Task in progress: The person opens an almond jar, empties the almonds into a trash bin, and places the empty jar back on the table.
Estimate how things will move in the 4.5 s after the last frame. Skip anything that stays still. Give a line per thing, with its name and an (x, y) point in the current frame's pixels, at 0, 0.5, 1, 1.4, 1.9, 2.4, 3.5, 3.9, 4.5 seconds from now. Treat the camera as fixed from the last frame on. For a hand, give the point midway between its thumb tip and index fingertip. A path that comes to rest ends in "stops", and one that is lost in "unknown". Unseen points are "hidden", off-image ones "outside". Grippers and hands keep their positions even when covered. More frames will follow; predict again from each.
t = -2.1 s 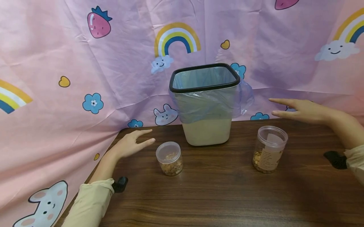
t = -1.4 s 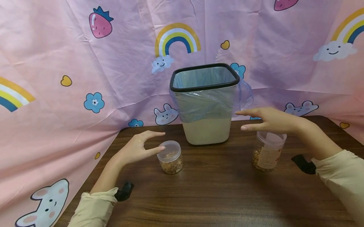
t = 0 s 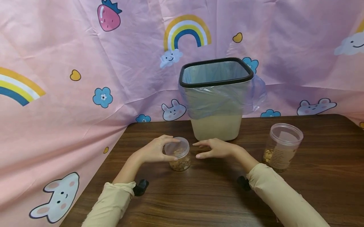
short clear plastic almond jar: (179, 157) (179, 157) (179, 157) (179, 157) (179, 157) (179, 157) (182, 156) (191, 150) (197, 144)
round clear plastic lid: (177, 147) (177, 147) (177, 147) (177, 147) (178, 147) (177, 147) (178, 147) (184, 145) (189, 143)
left hand: (173, 150) (173, 149) (174, 150) (175, 150) (175, 150) (174, 150) (175, 150) (182, 146) (185, 144)
right hand: (189, 150) (182, 152) (181, 152) (181, 153) (179, 152) (175, 147) (180, 154) (189, 150) (191, 144)

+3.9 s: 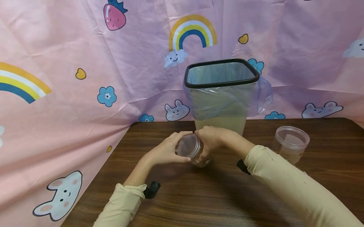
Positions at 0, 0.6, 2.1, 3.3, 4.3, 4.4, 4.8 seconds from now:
short clear plastic almond jar: (195, 151) (201, 145) (211, 144) (213, 143) stops
round clear plastic lid: (188, 146) (193, 144) (200, 143) (202, 142) stops
left hand: (186, 146) (189, 144) (195, 143) (197, 143) (198, 143) (199, 141) (196, 139)
right hand: (192, 151) (195, 145) (204, 142) (206, 142) stops

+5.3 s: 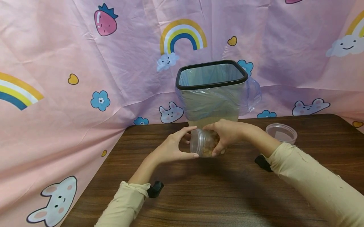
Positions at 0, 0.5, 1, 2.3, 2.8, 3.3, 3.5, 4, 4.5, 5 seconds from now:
short clear plastic almond jar: (207, 143) (207, 143) (208, 144) (208, 144) (209, 144) (210, 144) (210, 144) (212, 144) (213, 140) (224, 126)
round clear plastic lid: (197, 143) (197, 142) (196, 144) (192, 145) (186, 155) (183, 159) (182, 161) (180, 164) stops
left hand: (192, 141) (191, 142) (191, 140) (187, 144) (181, 153) (175, 157) (173, 159) (170, 166) (170, 166) (170, 161)
right hand: (201, 142) (201, 141) (201, 143) (203, 143) (204, 143) (205, 142) (206, 142) (207, 142) (209, 139) (219, 124)

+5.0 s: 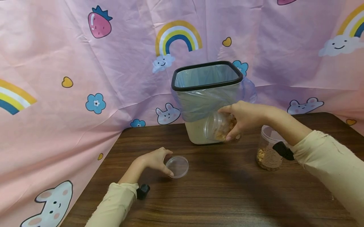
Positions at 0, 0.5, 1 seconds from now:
short clear plastic almond jar: (220, 127) (235, 102) (245, 81)
left hand: (167, 163) (167, 134) (165, 97)
right hand: (215, 125) (230, 100) (239, 75)

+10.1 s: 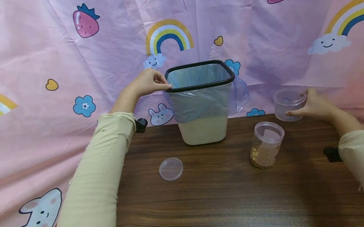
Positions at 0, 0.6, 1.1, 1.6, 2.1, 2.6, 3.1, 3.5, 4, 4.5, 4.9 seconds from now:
short clear plastic almond jar: (289, 105) (295, 119) (295, 126) (296, 129) stops
left hand: (163, 88) (163, 89) (163, 88) (163, 88) (163, 88) (162, 88) (170, 102) (206, 119) (243, 127) (257, 133) (254, 134)
right hand: (287, 104) (294, 120) (293, 124) (293, 129) (297, 130) (304, 129) (308, 124) (298, 128) (280, 139) (267, 143) (262, 145)

